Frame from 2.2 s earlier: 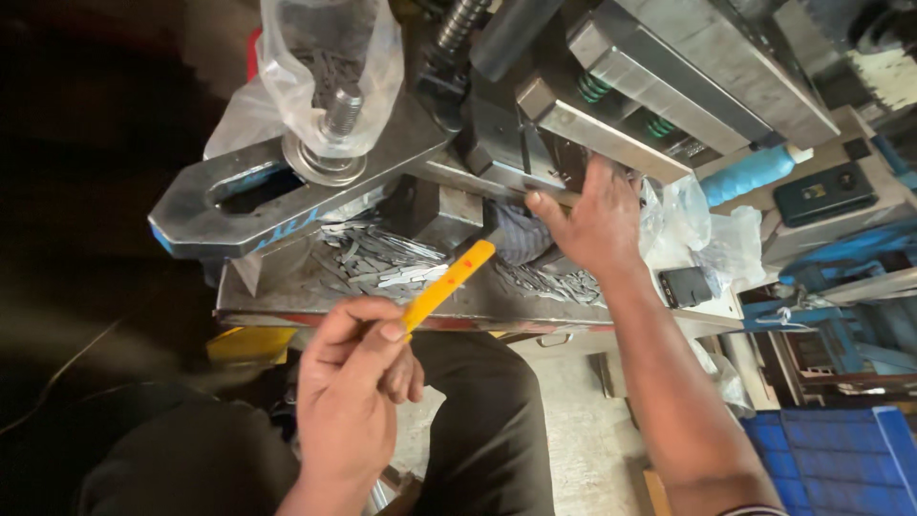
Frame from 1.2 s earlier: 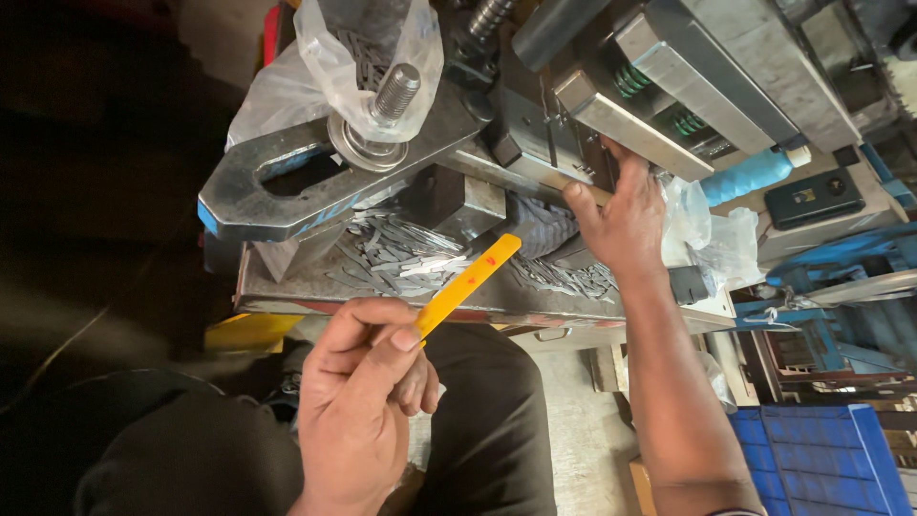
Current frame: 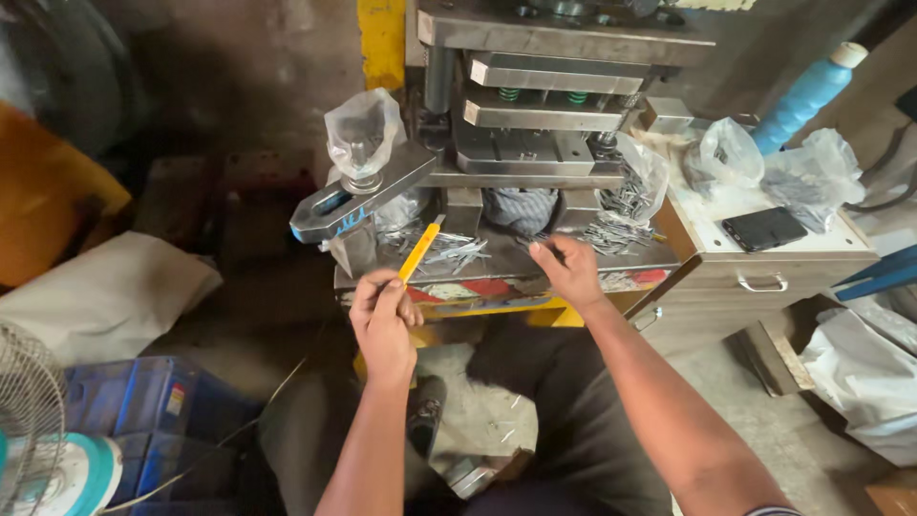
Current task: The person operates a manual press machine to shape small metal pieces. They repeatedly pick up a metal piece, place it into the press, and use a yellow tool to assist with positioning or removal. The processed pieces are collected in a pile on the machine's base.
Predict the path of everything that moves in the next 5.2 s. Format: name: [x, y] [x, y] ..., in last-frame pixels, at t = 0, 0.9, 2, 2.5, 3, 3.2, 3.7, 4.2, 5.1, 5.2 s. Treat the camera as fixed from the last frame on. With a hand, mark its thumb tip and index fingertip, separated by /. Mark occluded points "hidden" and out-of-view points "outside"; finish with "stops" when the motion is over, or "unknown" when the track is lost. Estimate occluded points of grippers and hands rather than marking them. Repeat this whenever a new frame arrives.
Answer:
yellow utility knife: [418, 252] [424, 254] [419, 248] [499, 164] [491, 158] [494, 161] [512, 156] [500, 197] [463, 248] [457, 250]
left hand: [397, 280]/[398, 279] [403, 288]/[404, 284] [395, 286]/[396, 282] [472, 182]/[476, 179] [477, 162]/[479, 158] [473, 171]/[475, 166] [491, 165]/[494, 161] [469, 221]/[470, 216] [433, 280]/[433, 276] [430, 283]/[429, 279]
right hand: [529, 243]/[542, 256] [530, 258]/[541, 263] [532, 272]/[539, 272] [527, 281]/[535, 280] [528, 279]/[539, 279] [526, 282]/[540, 280] [528, 280]/[540, 277] [546, 254]/[553, 251] [620, 177]/[620, 169] [670, 184]/[674, 178]

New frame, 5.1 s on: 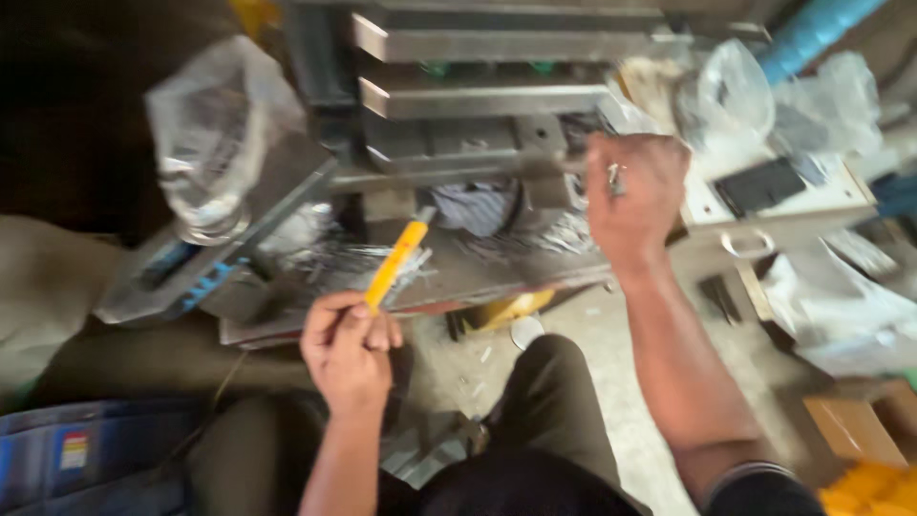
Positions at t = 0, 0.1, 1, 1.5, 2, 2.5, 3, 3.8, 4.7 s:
yellow utility knife: [397, 262] [390, 266] [423, 140] [467, 136] [402, 250] [396, 267] [387, 261] [380, 267] [374, 274]
left hand: [360, 310]/[359, 305] [356, 315]/[355, 310] [388, 158]/[392, 150] [432, 152]/[436, 146] [362, 287]/[364, 283] [361, 310]/[363, 305] [357, 307]/[356, 300] [348, 316]/[347, 310] [341, 326]/[345, 318]
right hand: [601, 157]/[601, 148] [666, 168]/[674, 162] [591, 239]/[593, 224] [588, 243]/[590, 230] [532, 238]/[545, 195] [483, 180]/[493, 94] [540, 160]/[537, 138] [540, 168]/[552, 116] [506, 145]/[522, 87]

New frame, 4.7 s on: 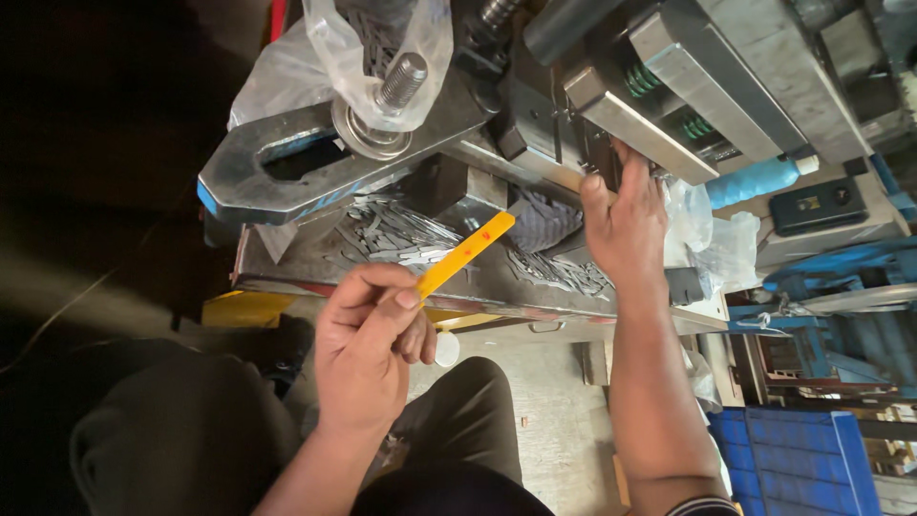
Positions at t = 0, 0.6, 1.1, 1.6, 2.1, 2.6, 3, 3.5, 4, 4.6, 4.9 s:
yellow utility knife: [464, 254] [466, 257] [462, 263] [452, 261] [454, 261] [447, 257] [447, 257] [438, 258] [450, 262] [456, 262] [457, 263]
left hand: [404, 296]/[410, 289] [407, 296]/[413, 291] [395, 304]/[398, 294] [390, 305]/[391, 297] [392, 305]/[393, 297] [390, 300]/[391, 290] [384, 304]/[386, 296] [381, 299]/[383, 294] [394, 301]/[399, 297] stops
right hand: [589, 178]/[621, 134] [589, 163]/[620, 126] [575, 166]/[610, 145] [506, 309]/[520, 281] [485, 288]/[510, 242] [467, 312]/[495, 266] [494, 312]/[491, 302] [589, 243]/[610, 221] [565, 168]/[602, 122] [571, 160]/[603, 124] [569, 162]/[613, 127]

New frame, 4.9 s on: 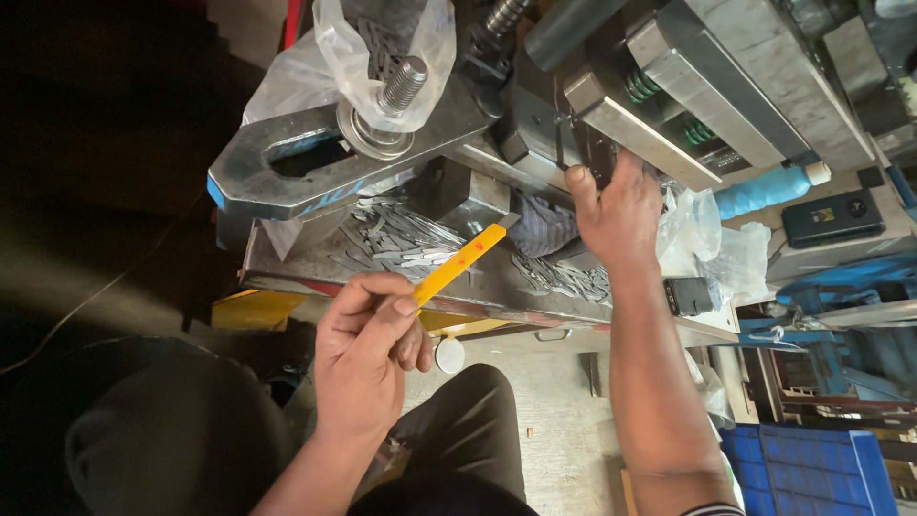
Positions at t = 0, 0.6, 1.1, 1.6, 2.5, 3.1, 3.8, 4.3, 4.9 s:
yellow utility knife: [458, 264] [463, 266] [459, 264] [457, 264] [516, 122] [489, 160] [505, 134] [542, 152] [444, 194]
left hand: [402, 303]/[407, 296] [405, 305]/[411, 298] [402, 304]/[407, 299] [399, 299]/[402, 297] [483, 128]/[493, 125] [452, 191]/[457, 183] [476, 136]/[480, 130] [514, 186]/[521, 173] [402, 246]/[404, 240]
right hand: [572, 168]/[616, 133] [566, 179]/[618, 134] [575, 175]/[622, 130] [568, 189]/[623, 140] [500, 173]/[543, 94] [501, 175]/[513, 110] [504, 168]/[551, 98] [506, 173]/[547, 99] [507, 179]/[530, 108]

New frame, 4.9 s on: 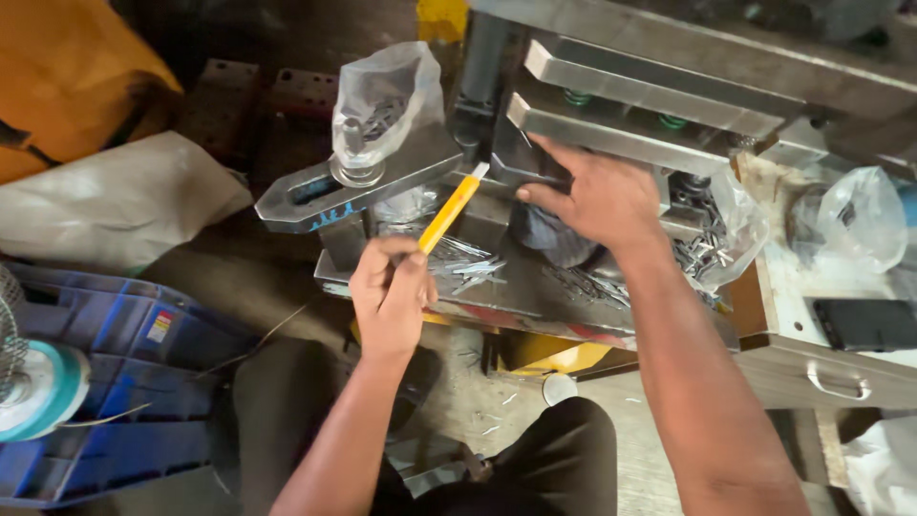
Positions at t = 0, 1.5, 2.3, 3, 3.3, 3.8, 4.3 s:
yellow utility knife: [449, 214] [452, 241] [450, 246] [452, 247] [450, 247] [439, 245] [442, 246]
left hand: [416, 257]/[417, 252] [425, 279]/[422, 274] [424, 282]/[423, 279] [427, 284]/[426, 279] [422, 283]/[421, 280] [410, 284]/[407, 279] [414, 284]/[411, 280]
right hand: [519, 197]/[537, 133] [524, 194]/[556, 128] [558, 172]/[561, 166] [535, 188]/[564, 116] [542, 183]/[582, 107] [543, 219]/[562, 187] [503, 292]/[506, 282]

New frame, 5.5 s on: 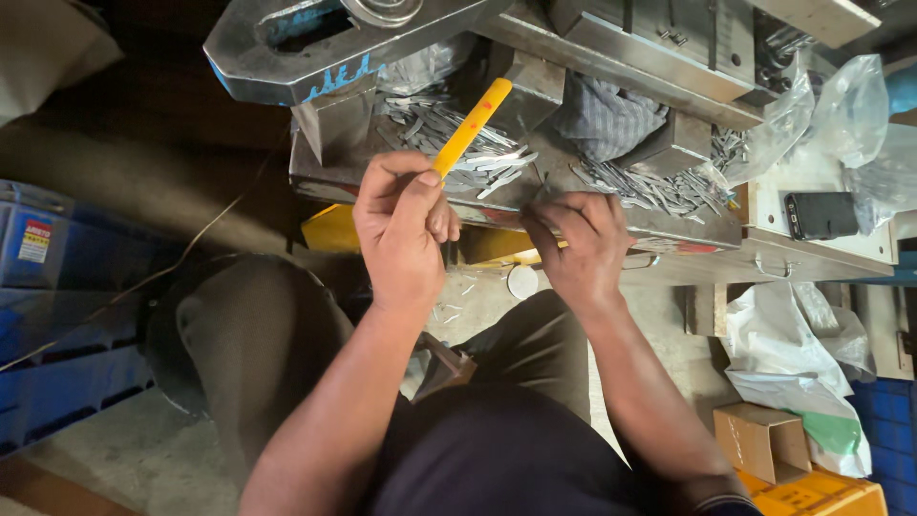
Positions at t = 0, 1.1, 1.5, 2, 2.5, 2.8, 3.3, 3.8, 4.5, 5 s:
yellow utility knife: [471, 128] [477, 126] [476, 125] [477, 126] [478, 126] [479, 122] [483, 125] [484, 124] outside outside
thin metal strip: [540, 188] [546, 117] [549, 87] [608, 56] outside outside outside outside hidden hidden
left hand: [429, 178]/[427, 175] [436, 177]/[434, 173] [437, 176]/[433, 170] [436, 176]/[434, 173] [440, 176]/[438, 171] [443, 175]/[441, 172] [447, 175]/[446, 173] [448, 177]/[449, 174] [573, 20]/[577, 16] outside
right hand: [531, 221]/[537, 211] [629, 98]/[645, 75] [568, 116]/[576, 101] [616, 91]/[623, 76] [615, 31]/outside [610, 28]/outside [605, 33]/outside [632, 12]/outside [593, 70]/outside [593, 71]/outside

